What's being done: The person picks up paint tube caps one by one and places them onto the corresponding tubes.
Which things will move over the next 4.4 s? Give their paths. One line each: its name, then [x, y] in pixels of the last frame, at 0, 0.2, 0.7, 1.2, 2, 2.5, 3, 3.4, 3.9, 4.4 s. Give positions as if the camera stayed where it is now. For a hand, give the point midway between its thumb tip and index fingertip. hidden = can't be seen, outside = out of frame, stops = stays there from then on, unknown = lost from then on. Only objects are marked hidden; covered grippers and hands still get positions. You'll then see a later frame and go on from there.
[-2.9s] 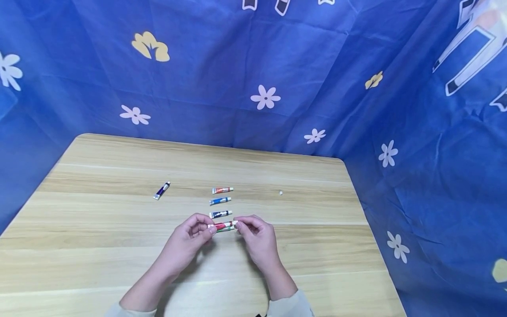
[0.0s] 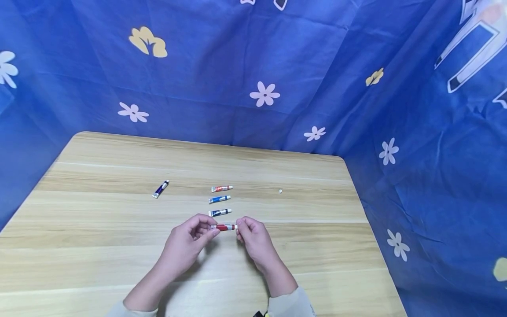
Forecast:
red paint tube: [223, 227] [223, 230] [222, 234] [220, 240] [220, 246] stops
small white cap: [236, 227] [237, 228] [235, 231] [233, 238] [233, 245] stops
left hand: [204, 229] [206, 234] [206, 238] [205, 243] [204, 251] stops
right hand: [222, 228] [223, 230] [223, 233] [226, 227] [247, 211] [270, 196] [274, 187] [270, 188] [268, 188] [266, 189]

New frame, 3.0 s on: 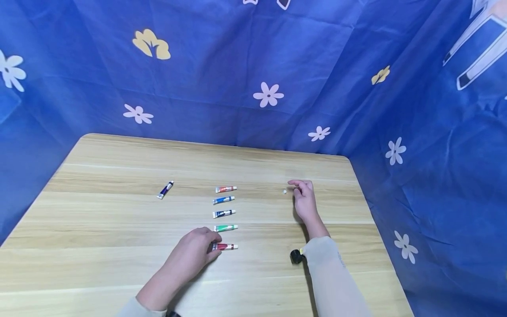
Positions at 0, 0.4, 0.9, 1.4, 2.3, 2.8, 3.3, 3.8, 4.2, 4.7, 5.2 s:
purple paint tube: [166, 190] [166, 190] [166, 190] [166, 190] [166, 190] [166, 190] [166, 190] [160, 197] [147, 208] [169, 225] [182, 226]
small white cap: [285, 191] [285, 191] [285, 191] [285, 192] [289, 190] [296, 189] [298, 186] [300, 187] [309, 185] [318, 189] [299, 199]
left hand: [207, 249] [207, 248] [206, 248] [206, 248] [184, 228] [153, 201] [143, 191] [139, 201] [128, 212] [149, 230] [162, 231]
right hand: [279, 187] [274, 188] [272, 189] [270, 190] [273, 189] [281, 186] [284, 185] [285, 185] [295, 183] [305, 186] [285, 197]

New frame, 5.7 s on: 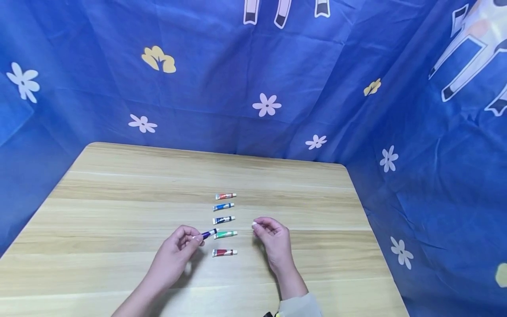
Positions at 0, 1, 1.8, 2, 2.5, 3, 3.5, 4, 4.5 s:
purple paint tube: [205, 235] [220, 237] [224, 241] [224, 239] [223, 239] [225, 242] [224, 247] [226, 263] [224, 269]
small white cap: [254, 224] [233, 235] [238, 238] [237, 236] [237, 237] [239, 240] [238, 242] [240, 262] [236, 269]
left hand: [188, 238] [201, 240] [206, 242] [205, 240] [205, 240] [207, 246] [209, 253] [210, 265] [206, 274]
right hand: [240, 225] [218, 236] [227, 240] [224, 234] [221, 239] [223, 240] [222, 244] [230, 235] [230, 234]

